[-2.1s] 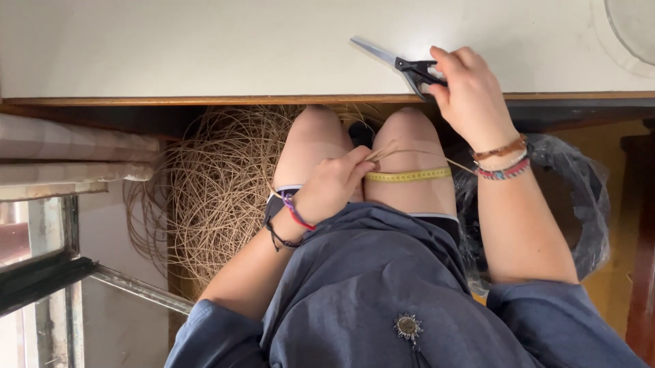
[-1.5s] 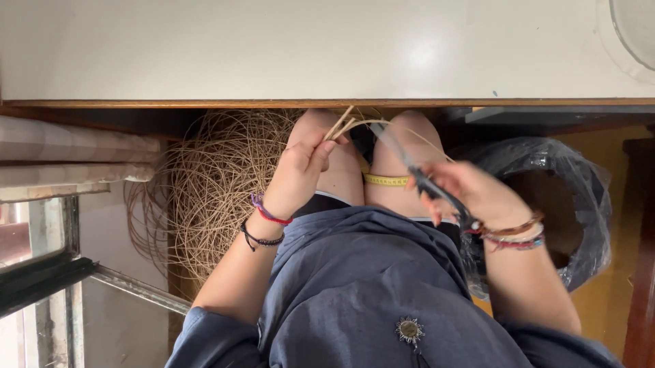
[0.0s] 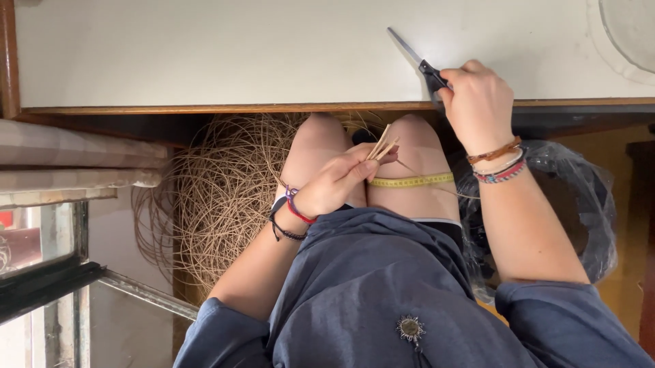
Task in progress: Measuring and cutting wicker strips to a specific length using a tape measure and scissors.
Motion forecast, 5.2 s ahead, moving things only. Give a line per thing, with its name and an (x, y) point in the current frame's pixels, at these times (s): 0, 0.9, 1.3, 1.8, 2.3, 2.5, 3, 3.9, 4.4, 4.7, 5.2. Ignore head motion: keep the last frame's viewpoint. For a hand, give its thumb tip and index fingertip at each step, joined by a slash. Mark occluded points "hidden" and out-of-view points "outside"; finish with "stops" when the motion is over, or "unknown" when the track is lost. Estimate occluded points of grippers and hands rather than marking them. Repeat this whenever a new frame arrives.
yellow tape measure: (409, 182) (409, 184) (427, 188) (421, 223) (359, 217) (358, 213) (342, 202) (370, 202) (396, 216) (393, 211) (407, 222)
long wicker strip: (383, 149) (396, 179) (405, 184) (427, 211) (363, 199) (362, 196) (348, 193) (367, 193) (397, 207) (392, 204) (410, 212)
left hand: (373, 162)/(374, 181) (389, 190)/(389, 185) (407, 190)/(413, 186) (342, 194)/(337, 195) (355, 204)/(353, 196) (352, 197)/(350, 194) (244, 161)/(247, 163) (297, 190)/(294, 190) (385, 205)/(378, 202) (324, 195)/(321, 199) (397, 214)/(391, 214)
right hand: (442, 91)/(442, 76) (425, 186)/(426, 183) (418, 192)/(419, 190) (501, 224)/(497, 233) (381, 214)/(384, 217) (382, 212)/(385, 213) (443, 209)/(441, 222) (475, 208)/(470, 216) (444, 211)/(434, 212) (486, 217)/(477, 221) (435, 216)/(426, 216)

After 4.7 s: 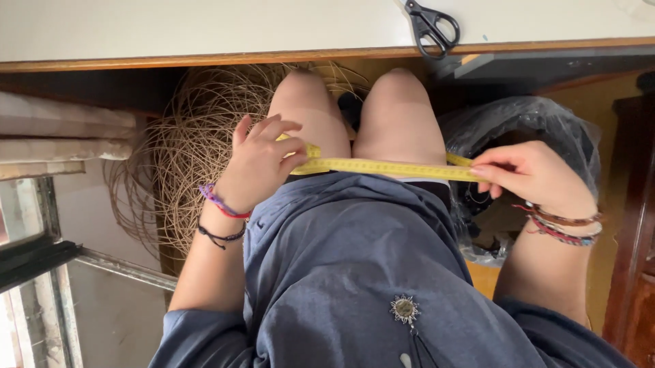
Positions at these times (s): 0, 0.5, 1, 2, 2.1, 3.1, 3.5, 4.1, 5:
yellow tape measure: (379, 167) (394, 177) (391, 170) (392, 175) (392, 171) (360, 161) stops
long wicker strip: (379, 162) (397, 169) (390, 165) (389, 169) (393, 168) (371, 132) (397, 160) (396, 163) (395, 150)
left hand: (306, 155)/(303, 160) (384, 171)/(377, 171) (330, 165)/(326, 169) (333, 178)/(329, 178) (378, 182)/(375, 160) (343, 130)/(334, 126) (381, 158)/(385, 157) (389, 177)/(410, 109) (397, 186)/(404, 122)
right hand: (476, 171)/(467, 176) (424, 171)/(414, 173) (465, 168)/(455, 171) (457, 168)/(452, 168) (438, 172)/(433, 171) (407, 146)/(398, 143) (400, 162)/(408, 170) (410, 166)/(408, 164) (394, 158)/(394, 156)

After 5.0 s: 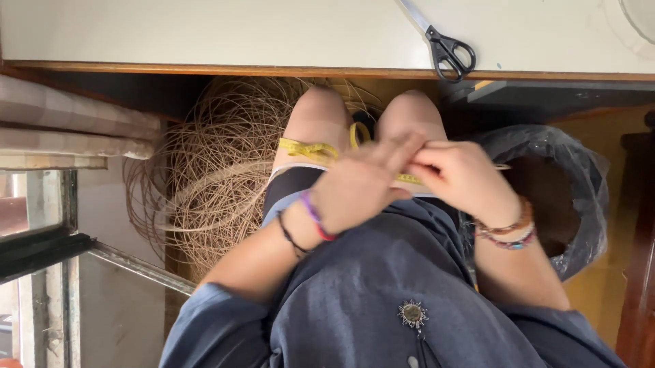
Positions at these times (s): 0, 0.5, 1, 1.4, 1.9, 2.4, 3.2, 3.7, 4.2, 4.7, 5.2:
yellow tape measure: (333, 150) (333, 150) (333, 150) (333, 150) (333, 150) (333, 150) (375, 167) (374, 149) (370, 163) (371, 143) (403, 174)
long wicker strip: (409, 164) (395, 165) (390, 168) (394, 159) (371, 153) (333, 108) (339, 124) (336, 126) (325, 119) (368, 134) (402, 162)
left hand: (410, 198)/(420, 137) (369, 180)/(373, 127) (388, 186)/(391, 148) (380, 167)/(377, 166) (361, 157)/(361, 151) (274, 145)/(274, 137) (380, 169)/(384, 156) (379, 156)/(374, 147) (375, 143)/(369, 144) (282, 113)/(280, 118) (399, 160)/(398, 154)
right hand: (408, 171)/(408, 169) (412, 166)/(411, 169) (405, 169)/(405, 172) (408, 162)/(401, 158) (381, 154)/(380, 149) (388, 132)/(387, 127) (389, 143)/(387, 140) (383, 145)/(382, 143) (378, 151)/(374, 137) (472, 163)/(464, 171) (410, 167)/(408, 173)

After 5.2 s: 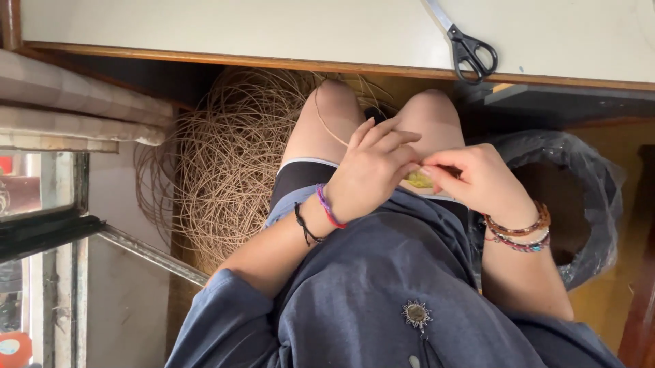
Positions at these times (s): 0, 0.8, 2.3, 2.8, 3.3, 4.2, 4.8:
black-handled scissors: (457, 39) (457, 39) (457, 39) (457, 39) (449, 54) (431, 175) (422, 168)
yellow tape measure: (419, 179) (420, 157) (428, 161) (431, 153) (431, 142) stops
long wicker strip: (418, 166) (409, 158) (421, 159) (409, 159) (397, 157) (414, 127) (436, 136)
left hand: (415, 164)/(414, 157) (334, 146)/(333, 149) (416, 159)/(410, 161) (405, 160)/(402, 157) (390, 161)/(393, 158) (392, 136)/(398, 133) (416, 154)/(408, 169)
right hand: (425, 171)/(423, 177) (484, 170)/(475, 172) (430, 163)/(429, 161) (455, 130)/(450, 123) (468, 83)/(466, 48) (422, 214)/(419, 183) (408, 201)/(407, 186)

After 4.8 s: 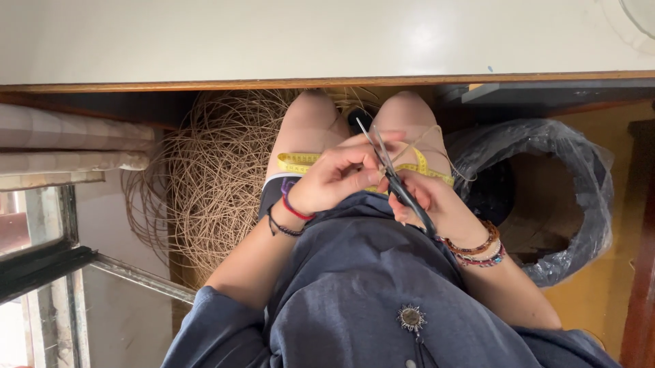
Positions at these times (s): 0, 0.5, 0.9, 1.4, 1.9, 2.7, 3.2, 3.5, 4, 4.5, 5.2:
black-handled scissors: (395, 180) (394, 178) (401, 157) (412, 46) stops
long wicker strip: (401, 151) (400, 151) (383, 135) (381, 115) (409, 115) (409, 147) (375, 152) (407, 194) (395, 157) (403, 168) (385, 170)
left hand: (383, 171)/(378, 186) (385, 172)/(378, 182) (371, 142)/(367, 146) (375, 126)/(376, 123) (402, 124)/(399, 117) (415, 145)/(413, 143) (272, 119)/(272, 126) (420, 200)/(413, 175) (290, 171)/(302, 168) (321, 175)/(329, 180) (293, 170)/(286, 170)
right hand: (384, 214)/(384, 198) (386, 215)/(384, 188) (392, 197)/(394, 174) (431, 69)/(429, 53) (430, 106)/(422, 107) (428, 162)/(415, 170) (488, 181)/(474, 186) (425, 197)/(426, 196) (508, 180)/(499, 182) (493, 179)/(484, 179) (497, 184)/(486, 187)

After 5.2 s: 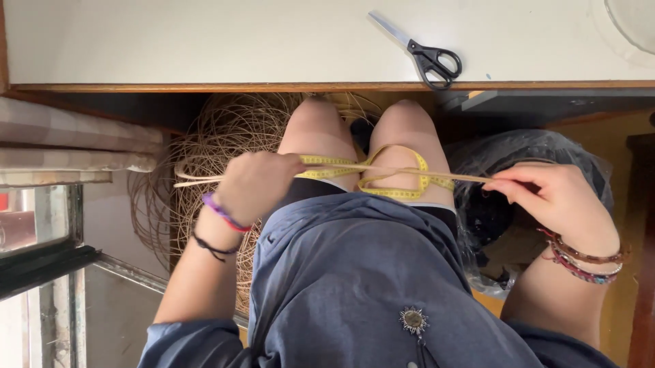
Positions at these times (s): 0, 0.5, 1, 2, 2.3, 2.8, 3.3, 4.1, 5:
black-handled scissors: (418, 50) (418, 50) (418, 50) (418, 50) (418, 50) (418, 50) (418, 50) (417, 48) (404, 164)
long wicker strip: (389, 170) (392, 169) (410, 181) (381, 159) (396, 176) (395, 179) (386, 163) (386, 151) (386, 149)
left hand: (299, 168)/(292, 169) (358, 168)/(337, 174) (401, 190)/(393, 186) (289, 168)/(305, 165) (377, 184)/(379, 172) (402, 204)/(406, 144) (319, 158)/(316, 162) (376, 157)/(377, 157) (368, 161)/(369, 163)
right hand: (498, 184)/(486, 187) (466, 178)/(457, 173) (422, 182)/(417, 181) (461, 168)/(456, 164) (412, 178)/(406, 176) (411, 182)/(408, 183) (468, 177)/(453, 178) (446, 73)/(448, 45) (400, 208)/(396, 185)

